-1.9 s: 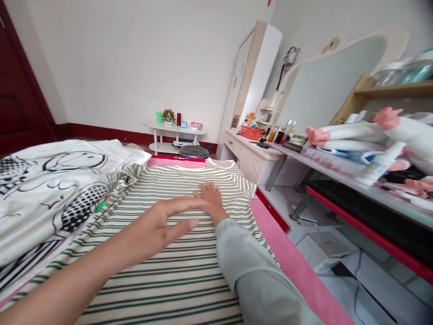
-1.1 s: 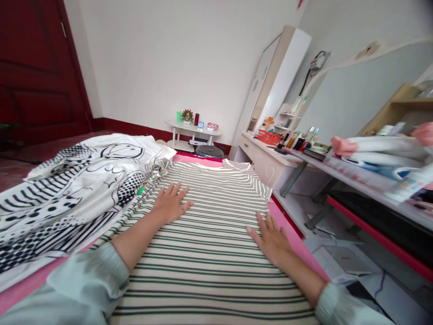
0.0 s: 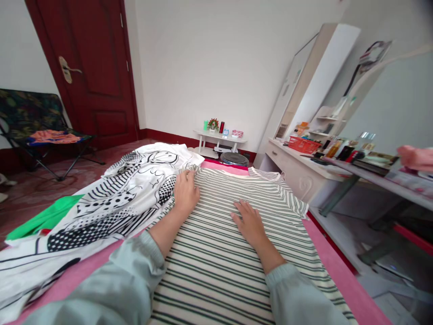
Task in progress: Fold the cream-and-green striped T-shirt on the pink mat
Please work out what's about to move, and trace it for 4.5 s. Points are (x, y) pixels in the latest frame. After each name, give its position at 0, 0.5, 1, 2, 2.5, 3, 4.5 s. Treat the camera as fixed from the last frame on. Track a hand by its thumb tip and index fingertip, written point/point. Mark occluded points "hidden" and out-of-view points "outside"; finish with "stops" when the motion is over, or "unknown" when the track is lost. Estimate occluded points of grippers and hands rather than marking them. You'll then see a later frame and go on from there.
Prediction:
cream-and-green striped T-shirt: (218, 230) (223, 232) (229, 244) (216, 246) (233, 244) (237, 226) (235, 245)
left hand: (197, 187)/(196, 173) (194, 174)/(188, 172) (232, 174)/(225, 164) unknown
right hand: (234, 213)/(235, 204) (234, 213)/(234, 204) (235, 213)/(236, 204) (217, 190)/(222, 193) (236, 167)/(237, 171) (241, 189)/(249, 180) (225, 194)/(222, 193)

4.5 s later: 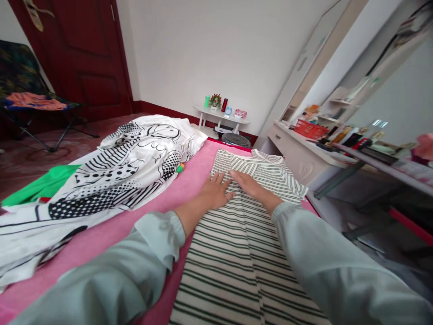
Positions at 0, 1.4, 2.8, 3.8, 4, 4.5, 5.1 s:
cream-and-green striped T-shirt: (240, 221) (257, 238) (230, 197) (246, 240) (248, 243) (244, 238) (240, 209)
left hand: (236, 193)/(231, 179) (237, 213)/(235, 216) (241, 231)/(251, 234) (229, 262)/(252, 264) (233, 279)/(245, 297) (208, 289)/(226, 309) (241, 226)/(248, 206)
right hand: (231, 173)/(226, 173) (323, 290)/(326, 285) (228, 156)/(228, 156) outside outside outside (269, 212)/(272, 223)

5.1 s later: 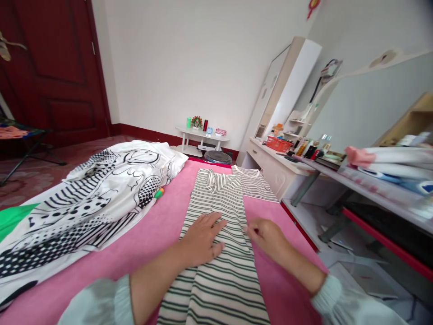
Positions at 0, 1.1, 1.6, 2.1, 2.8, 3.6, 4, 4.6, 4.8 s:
cream-and-green striped T-shirt: (220, 227) (216, 216) (210, 215) (216, 218) (217, 245) (218, 257) (222, 227) (218, 210) (218, 210)
right hand: (246, 227)/(251, 237) (216, 174)/(217, 176) (201, 179)/(199, 179) (187, 192)/(190, 186) (248, 261)/(240, 252) outside (243, 210)/(238, 220) (235, 192)/(233, 187) (236, 193)/(235, 185)

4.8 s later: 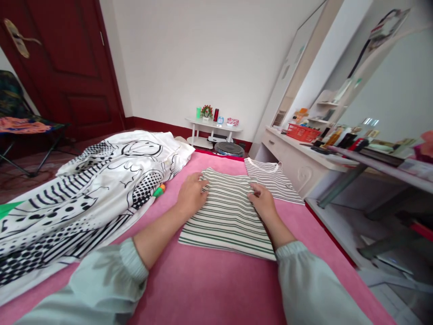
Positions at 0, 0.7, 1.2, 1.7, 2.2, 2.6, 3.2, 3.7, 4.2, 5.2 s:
cream-and-green striped T-shirt: (228, 212) (228, 208) (233, 208) (233, 208) (227, 202) (226, 205) (227, 206) (226, 207) (222, 206) (233, 216)
right hand: (250, 192)/(248, 183) (229, 192)/(233, 183) (252, 182)/(251, 183) (251, 181)/(250, 183) (219, 210)/(229, 194) (228, 222)/(241, 206) (232, 221)/(242, 206) (232, 222)/(240, 206) (232, 222)/(240, 207) (224, 194)/(233, 210)

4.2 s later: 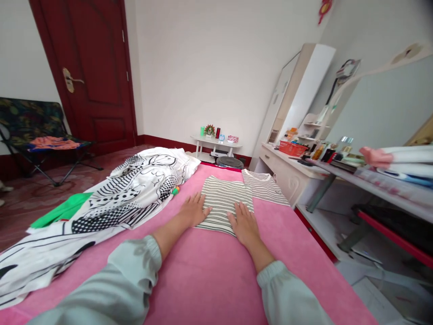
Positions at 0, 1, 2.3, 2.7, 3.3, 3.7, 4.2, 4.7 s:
cream-and-green striped T-shirt: (222, 202) (230, 207) (231, 216) (235, 217) (232, 214) stops
left hand: (212, 207)/(205, 196) (221, 220)/(225, 220) (241, 237)/(240, 241) (229, 220)/(231, 214) (241, 244)/(248, 235) (241, 243)/(248, 236) (241, 246)/(246, 235) (237, 240)/(241, 226)
right hand: (230, 213)/(236, 204) (224, 192)/(231, 205) (265, 211)/(267, 209) (262, 207)/(261, 204) unknown

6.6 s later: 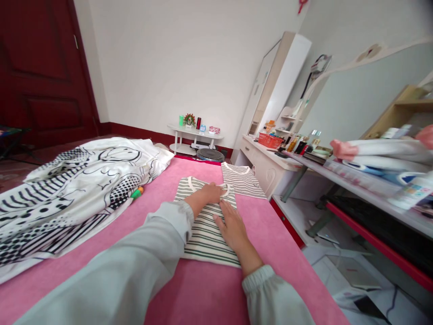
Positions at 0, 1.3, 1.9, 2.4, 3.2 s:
cream-and-green striped T-shirt: (207, 219) (205, 217) (205, 219) (210, 220) (221, 222)
left hand: (219, 198)/(227, 195) (183, 219)/(175, 207) (175, 221)/(167, 223) (186, 219)/(192, 209) (201, 202)/(200, 191)
right hand: (216, 215)/(220, 201) (236, 210)/(231, 206) (230, 219)/(235, 216) (226, 216)/(228, 204) (226, 208)/(224, 202)

